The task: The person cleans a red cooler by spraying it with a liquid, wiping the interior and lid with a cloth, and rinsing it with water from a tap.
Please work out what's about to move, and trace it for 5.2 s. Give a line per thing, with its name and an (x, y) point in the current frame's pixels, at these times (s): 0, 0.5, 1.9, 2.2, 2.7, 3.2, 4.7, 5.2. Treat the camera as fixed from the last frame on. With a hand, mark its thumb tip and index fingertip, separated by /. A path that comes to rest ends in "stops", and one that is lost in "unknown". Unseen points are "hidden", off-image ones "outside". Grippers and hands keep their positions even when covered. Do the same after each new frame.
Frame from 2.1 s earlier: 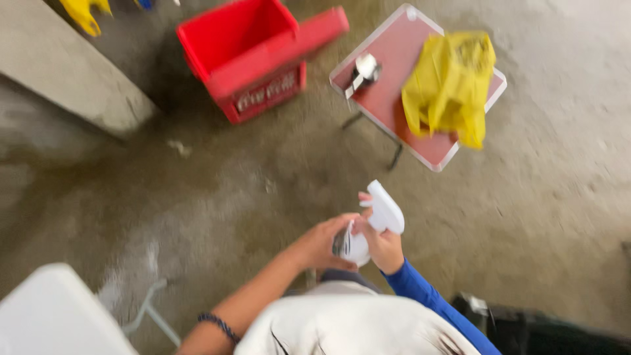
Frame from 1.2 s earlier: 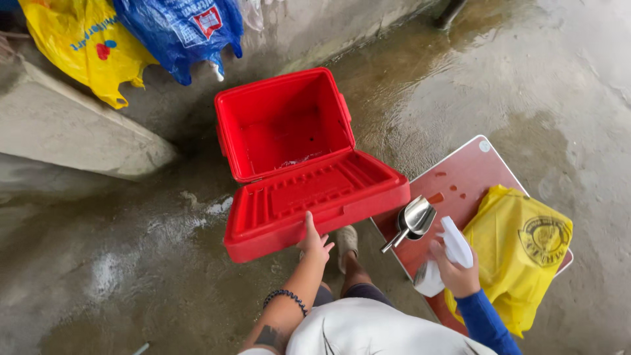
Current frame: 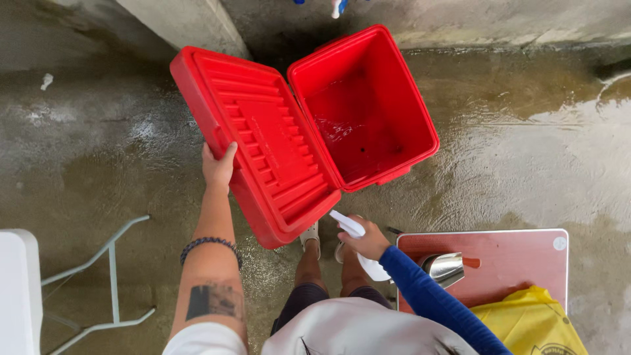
white spray bottle: (361, 244) (341, 230) (292, 122) (258, 74) (273, 62) (313, 81) (292, 132) (326, 136)
red cooler with hinged lid: (320, 133) (309, 112) (304, 75) (304, 74) (306, 72) (301, 72) (306, 81) (310, 80)
left hand: (234, 145)/(210, 140) (214, 175)/(222, 173) (210, 175)/(237, 171) (209, 180)/(234, 175) (208, 176)/(227, 174) (203, 175)/(225, 172) (207, 165)/(224, 163) (218, 155)/(223, 159)
right hand: (341, 237)/(341, 226) (313, 221)/(313, 205) (262, 124)/(265, 111) (231, 71)/(230, 61) (248, 65)/(246, 48) (289, 79)/(286, 64) (273, 142)/(277, 136) (306, 137)/(301, 128)

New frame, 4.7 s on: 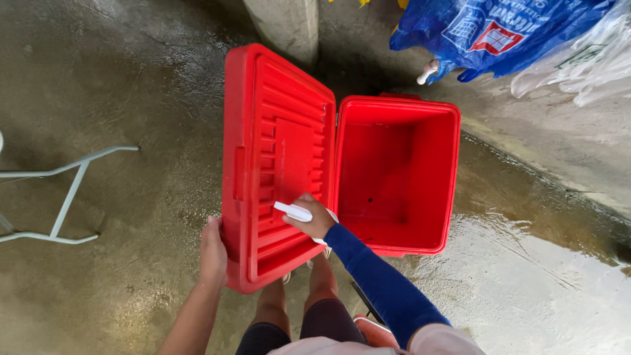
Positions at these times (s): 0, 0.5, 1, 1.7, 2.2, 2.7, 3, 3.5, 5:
white spray bottle: (308, 219) (338, 241) (373, 275) (473, 299) (380, 253) (326, 261) (313, 256) (300, 233) (325, 101)
red cooler with hinged lid: (343, 173) (347, 173) (338, 198) (338, 198) (338, 198) (338, 198) (338, 198) (336, 192) (337, 188)
left hand: (210, 220)/(227, 217) (226, 219)/(228, 216) (371, 314)/(371, 267) (457, 330)/(455, 274) (412, 272)/(401, 267) (388, 269)/(391, 268) (389, 264)/(394, 263) (397, 236)/(382, 251) (381, 236)/(363, 247)
right hand: (285, 221)/(291, 214) (319, 234)/(318, 219) (374, 259)/(360, 248) (477, 300)/(462, 276) (356, 269)/(354, 249) (302, 278)/(310, 260) (293, 272)/(293, 257) (287, 252)/(287, 240) (301, 87)/(304, 72)

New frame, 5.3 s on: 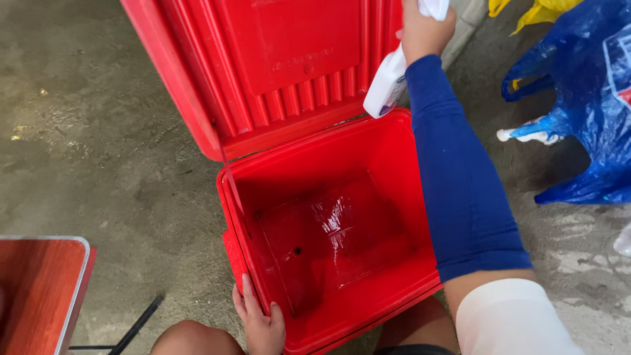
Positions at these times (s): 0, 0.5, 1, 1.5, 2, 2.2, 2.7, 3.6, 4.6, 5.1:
white spray bottle: (400, 64) (392, 67) (334, 82) (322, 98) (281, 198) (282, 216) (349, 203) (444, 187) (504, 282) (507, 345)
red cooler with hinged lid: (315, 168) (316, 171) (324, 175) (321, 179) (330, 181) (331, 182) (326, 183) (309, 179) (334, 199) (334, 195)
left hand: (272, 305)/(242, 276) (270, 306)/(239, 277) (273, 304)/(245, 273) (269, 303)/(240, 272) (261, 306)/(234, 273) (262, 311)/(235, 278) (258, 314)/(230, 281) (260, 312)/(230, 281) (265, 315)/(241, 282) (265, 316)/(236, 285)
right hand: outside/(413, 3) outside/(406, 6) (329, 19)/(344, 18) (296, 58)/(307, 35) (252, 171)/(259, 153) (252, 192)/(257, 177) (333, 173)/(339, 160) (431, 149)/(437, 144) (492, 243)/(500, 242) (495, 303)/(499, 292)

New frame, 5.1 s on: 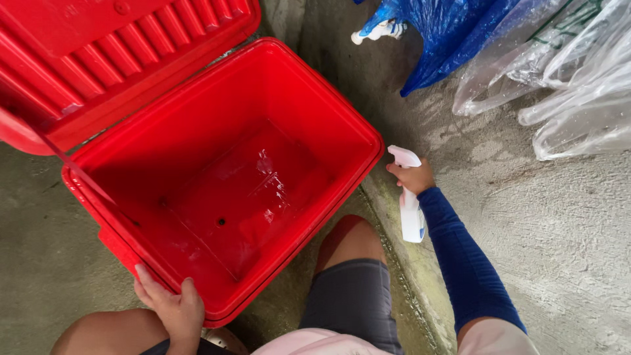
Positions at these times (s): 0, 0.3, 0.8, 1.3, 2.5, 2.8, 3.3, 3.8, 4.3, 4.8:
white spray bottle: (409, 195) (410, 196) (405, 194) (404, 192) (354, 104) (348, 101) (347, 101) (317, 64) (303, 50) (266, 64)
red cooler with hinged lid: (197, 133) (194, 134) (196, 141) (196, 140) (191, 141) (189, 140) (195, 148) (195, 138) (190, 138) (184, 144)
left hand: (187, 280)/(137, 268) (188, 279)/(136, 269) (188, 281)/(135, 271) (187, 280)/(136, 270) (193, 290)/(142, 276) (195, 291)/(144, 278) (199, 291)/(150, 280) (207, 299)/(158, 289) (211, 300)/(162, 291) (204, 298)/(153, 291)
right hand: (390, 167)/(392, 157) (388, 169)/(392, 168) (384, 164)/(391, 165) (384, 159)/(389, 154) (337, 99)/(332, 94) (330, 99)/(329, 96) (330, 101)/(328, 96) (297, 66)/(292, 53) (284, 60)/(279, 48) (223, 60)/(212, 43)

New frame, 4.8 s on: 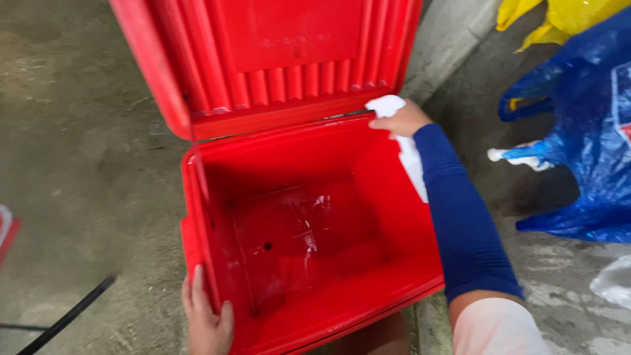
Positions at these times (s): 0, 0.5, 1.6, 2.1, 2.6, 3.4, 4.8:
white spray bottle: (404, 148) (330, 174) (250, 190) (244, 191) (247, 225) (255, 245) (262, 274)
red cooler with hinged lid: (301, 168) (308, 179) (285, 165) (272, 166) (264, 172) (264, 175) (279, 181)
left hand: (225, 304)/(197, 268) (219, 313)/(189, 277) (223, 310)/(184, 277) (225, 311)/(183, 281) (228, 304)/(179, 283) (209, 303)/(182, 283) (169, 302)/(185, 279)
right hand: (373, 126)/(372, 108) (298, 149)/(301, 132) (213, 168)/(219, 156) (206, 173)/(215, 163) (202, 226)/(194, 210) (215, 253)/(218, 244) (226, 291)/(222, 282)

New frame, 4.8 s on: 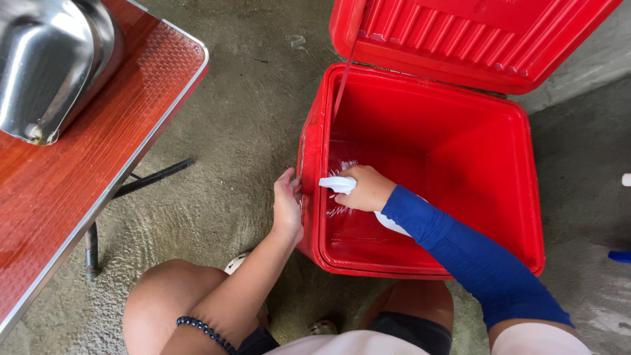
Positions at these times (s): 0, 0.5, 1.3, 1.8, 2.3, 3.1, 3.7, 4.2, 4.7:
white spray bottle: (375, 202) (379, 233) (395, 246) (404, 252) (436, 282) (393, 311) (385, 308) (421, 337) (462, 354)
red cooler with hinged lid: (434, 133) (428, 141) (414, 153) (410, 158) (415, 174) (414, 207) (415, 209) (415, 208) (408, 209)
left hand: (282, 178)/(293, 167) (281, 178)/(293, 168) (279, 179)/(291, 168) (280, 180)/(290, 169) (278, 180)/(290, 169) (294, 173)/(307, 164) (294, 171)/(310, 164) (294, 166)/(310, 161) (293, 166)/(311, 171)
right hand: (338, 197)/(334, 189) (341, 234)/(341, 229) (354, 258)/(353, 259) (355, 269)/(363, 269) (382, 292)/(384, 284) (353, 297)/(366, 295) (343, 293)/(355, 293) (423, 325)/(424, 313) (469, 341)/(489, 336)

